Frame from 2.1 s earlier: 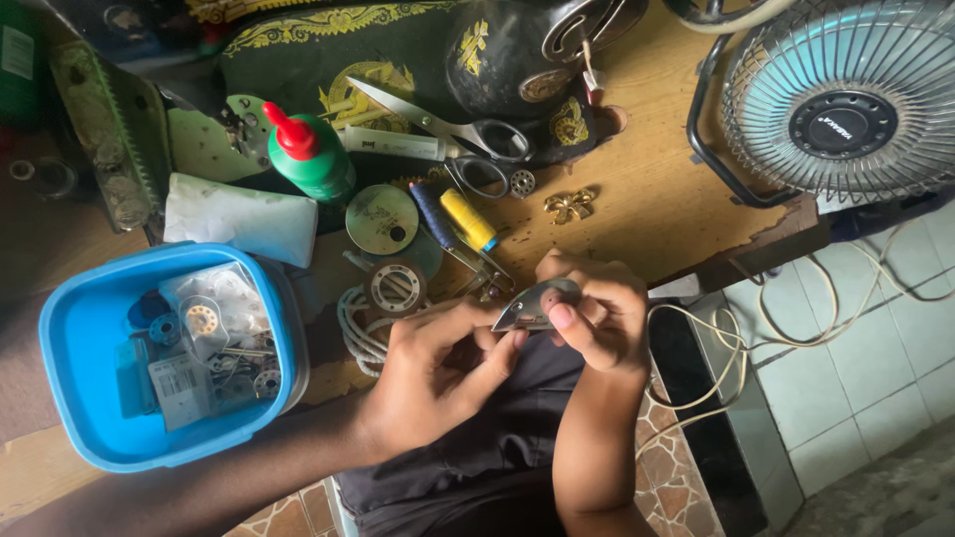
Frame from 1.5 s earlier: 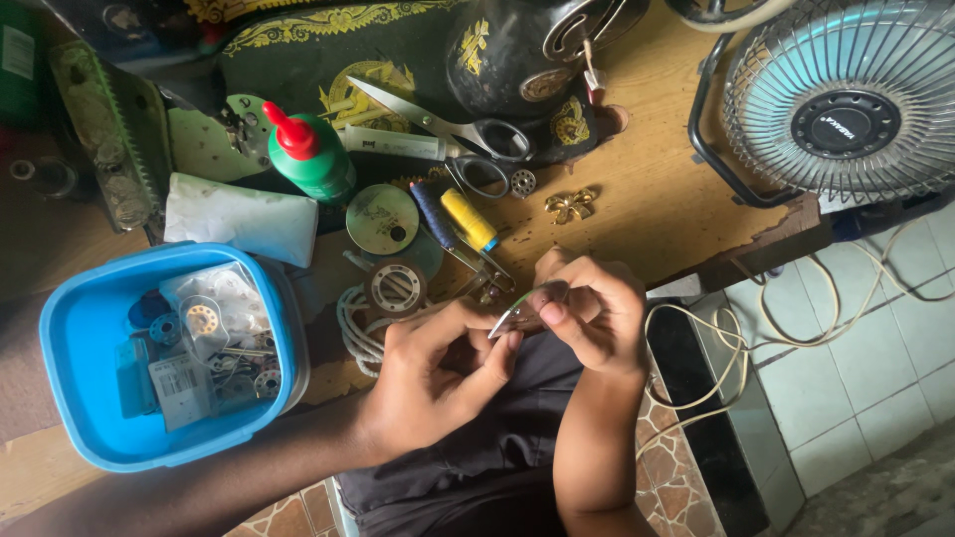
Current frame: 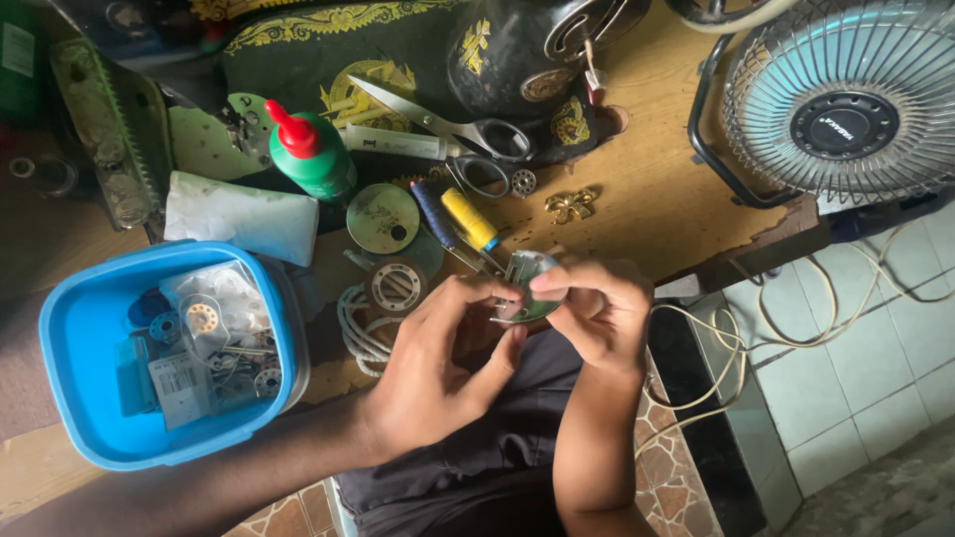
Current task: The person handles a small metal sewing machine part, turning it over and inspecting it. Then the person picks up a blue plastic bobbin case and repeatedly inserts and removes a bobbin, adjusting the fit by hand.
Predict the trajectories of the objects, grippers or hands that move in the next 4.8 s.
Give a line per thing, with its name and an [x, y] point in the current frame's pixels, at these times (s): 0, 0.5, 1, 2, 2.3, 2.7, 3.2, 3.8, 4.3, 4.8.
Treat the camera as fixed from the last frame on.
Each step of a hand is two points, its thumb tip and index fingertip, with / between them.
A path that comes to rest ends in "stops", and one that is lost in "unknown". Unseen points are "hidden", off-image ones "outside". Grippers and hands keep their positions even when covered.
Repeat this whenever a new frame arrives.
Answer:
semicircular metal needle plate: [531, 286] [533, 268] [546, 268] [545, 270] [548, 264] [543, 266] [542, 278] [542, 289] [552, 301] [540, 287]
left hand: [517, 336]/[507, 295] [514, 327]/[513, 296] [523, 339]/[528, 283] [526, 351]/[527, 281] [526, 351]/[527, 280] [525, 345]/[516, 293] [519, 338]/[513, 302] [510, 328]/[510, 301] [507, 337]/[517, 294] [517, 345]/[524, 289]
right hand: [546, 298]/[546, 278] [551, 289]/[564, 236] [559, 286]/[568, 258] [569, 289]/[557, 277] [587, 295]/[565, 273] [559, 287]/[555, 278] [563, 285]/[575, 240] [559, 291]/[581, 255] [573, 302]/[581, 277] [567, 299]/[577, 274]

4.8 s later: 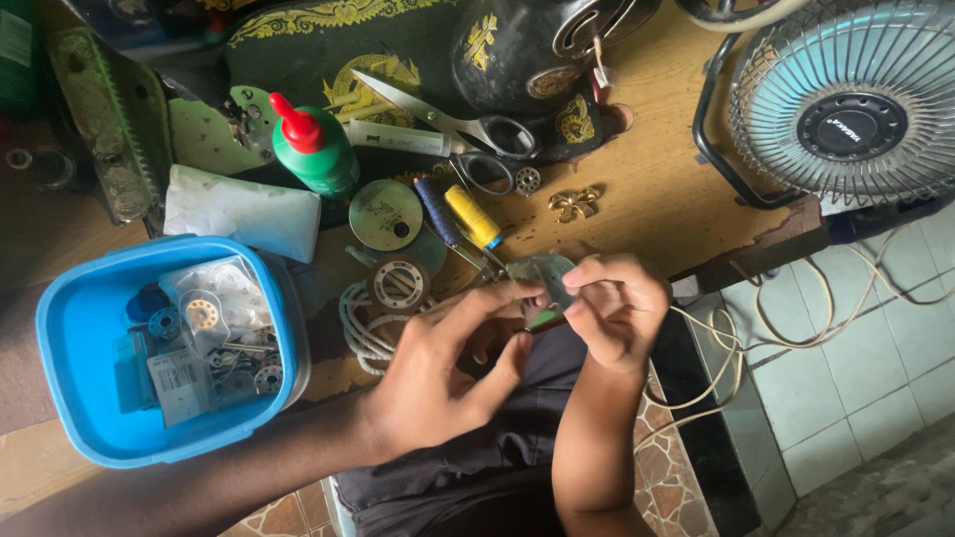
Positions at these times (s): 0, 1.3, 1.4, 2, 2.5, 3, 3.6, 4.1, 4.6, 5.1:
semicircular metal needle plate: [543, 288] [542, 262] [542, 262] [535, 265] [532, 273] [535, 284] [534, 292] [540, 283] [549, 283] [550, 281]
left hand: [520, 346]/[528, 289] [523, 364]/[538, 288] [525, 364]/[537, 289] [524, 361]/[530, 287] [524, 360]/[538, 290] [523, 361]/[543, 294] [514, 366]/[533, 302] [513, 375]/[528, 288] [520, 384]/[540, 292] [525, 382]/[541, 296]
right hand: [570, 300]/[581, 275] [561, 290]/[603, 233] [557, 293]/[596, 234] [549, 298]/[588, 230] [559, 285]/[583, 233] [560, 284]/[585, 239] [555, 302]/[566, 268] [536, 294]/[544, 274] [553, 291]/[552, 275] [559, 300]/[559, 278]

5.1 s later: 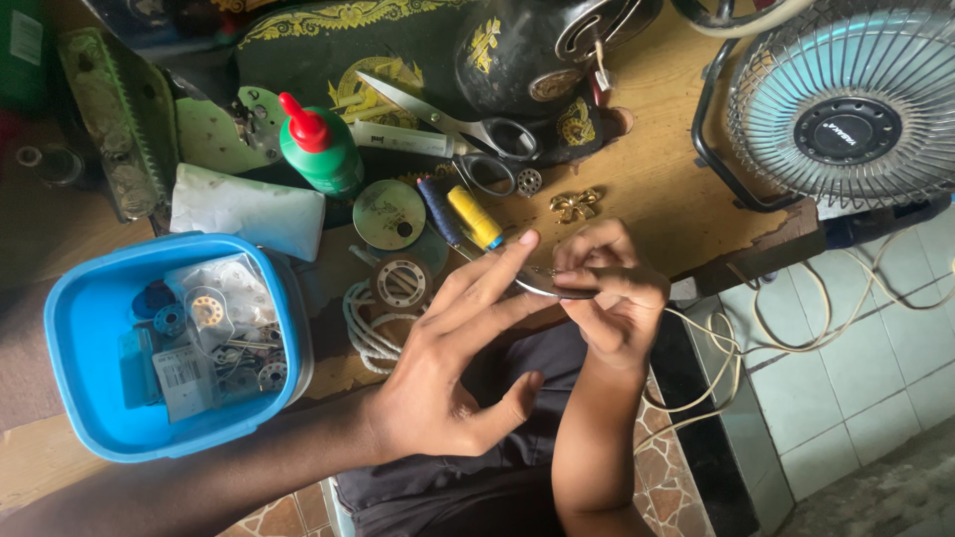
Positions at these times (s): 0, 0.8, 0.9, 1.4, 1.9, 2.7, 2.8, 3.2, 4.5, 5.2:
semicircular metal needle plate: [555, 282] [551, 281] [548, 278] [536, 279] [537, 281] [540, 282] [539, 284] [563, 316] [536, 281] [528, 303]
left hand: [530, 382]/[548, 296] [533, 382]/[544, 277] [532, 383]/[541, 275] [524, 330]/[529, 293] [525, 334]/[521, 299] [515, 325]/[507, 304] [514, 324]/[508, 302] [517, 323]/[518, 300] [519, 326]/[510, 292] [506, 315]/[490, 285]
right hand: [564, 301]/[564, 279] [559, 308]/[558, 291] [548, 301]/[551, 281] [540, 326]/[542, 281] [564, 316]/[545, 281] [562, 312]/[592, 242] [564, 313]/[588, 242] [554, 321]/[552, 297] [557, 289]/[587, 232] [532, 307]/[538, 286]

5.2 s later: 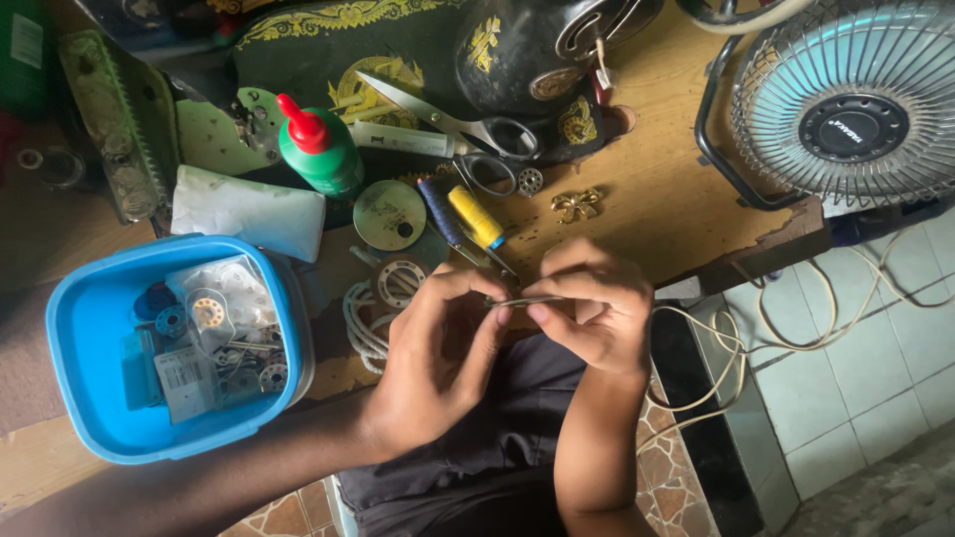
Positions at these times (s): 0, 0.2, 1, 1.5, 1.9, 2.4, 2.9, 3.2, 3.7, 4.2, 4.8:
semicircular metal needle plate: [527, 301] [520, 306] [544, 257] [528, 264] [535, 245] [541, 248] [536, 244] [528, 247] [523, 248] [516, 250] [531, 230]
left hand: [505, 314]/[488, 283] [506, 322]/[501, 297] [523, 344]/[533, 317] [525, 347]/[521, 294] [526, 350]/[532, 289] [527, 352]/[537, 284] [529, 369]/[540, 352] [526, 362]/[539, 348] [522, 367]/[517, 314] [547, 409]/[550, 357] [223, 394]/[209, 378]
right hand: [531, 305]/[537, 284] [535, 298]/[528, 284] [565, 278]/[564, 268] [550, 278]/[551, 265] [552, 279]/[548, 267] [567, 257]/[577, 239] [550, 235]/[554, 221] [528, 237]/[529, 225] [523, 242]/[527, 227] [532, 266]/[543, 246] [366, 383]/[357, 374]

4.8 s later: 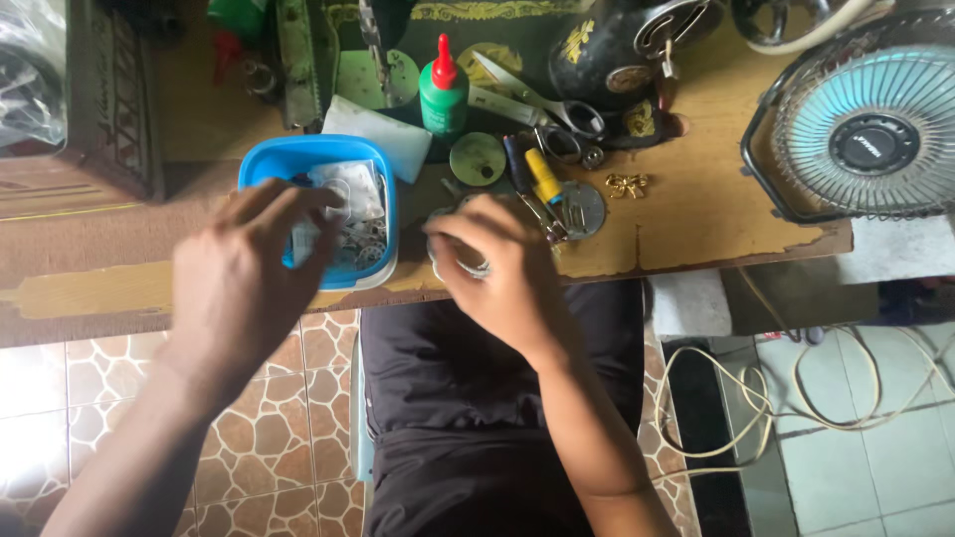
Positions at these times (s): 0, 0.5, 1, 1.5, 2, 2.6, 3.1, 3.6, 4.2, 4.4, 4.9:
small blue and clear plastic case: [268, 230] [268, 230] [268, 230] [338, 215] [382, 228] [621, 244] [612, 228] [610, 226] [591, 230] [594, 231] [591, 237]
left hand: [336, 222]/[329, 209] [318, 241]/[272, 209] [318, 259]/[278, 221] [359, 212]/[332, 178] [378, 208]/[351, 188] [596, 257]/[594, 236] [600, 247]/[593, 231] [588, 237]/[589, 184] [570, 211]/[567, 193] [564, 221]/[565, 197] [576, 226]/[579, 203]
right hand: [436, 240]/[433, 226] [365, 280]/[370, 250] [366, 279]/[374, 248] [348, 255]/[357, 216] [372, 240]/[389, 225] [635, 249]/[635, 233] [621, 245]/[631, 224] [612, 244]/[644, 217] [602, 239]/[611, 226] [603, 242]/[613, 225] [605, 248]/[615, 227]

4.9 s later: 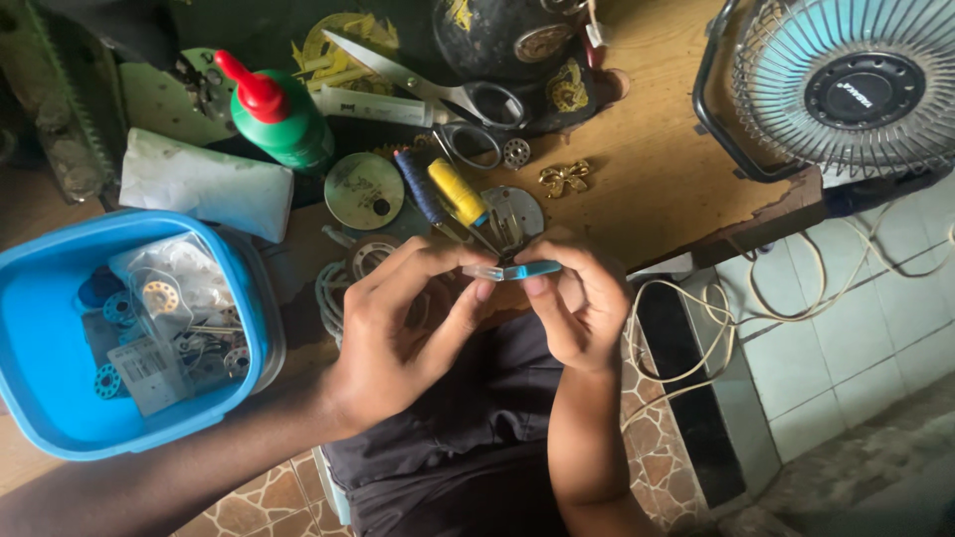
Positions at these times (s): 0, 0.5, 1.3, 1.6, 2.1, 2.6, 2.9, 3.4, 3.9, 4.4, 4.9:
small blue and clear plastic case: [512, 272] [510, 276] [520, 292] [521, 292] [561, 317] [807, 277] [930, 244] [900, 202] [872, 192] [869, 182] [871, 140]
small black desk fan with blue blades: [862, 91] [862, 91] [862, 91] [862, 91] [862, 91] [862, 91] [862, 91] [851, 126] [799, 114] [815, 110] [813, 116]
left hand: [483, 287]/[479, 260] [490, 297]/[489, 267] [506, 314]/[510, 284] [507, 313]/[515, 284] [556, 359]/[568, 322] [810, 297]/[812, 267] [935, 246]/[914, 203] [913, 197]/[887, 162] [883, 188]/[863, 150] [875, 180]/[853, 149] [878, 140]/[861, 112]
right hand: [533, 279]/[539, 249] [525, 276]/[524, 255] [531, 284]/[523, 271] [533, 288]/[529, 270] [568, 315]/[563, 291] [804, 293]/[833, 272] outside outside outside/[910, 71] outside/[927, 68] outside/[928, 65]

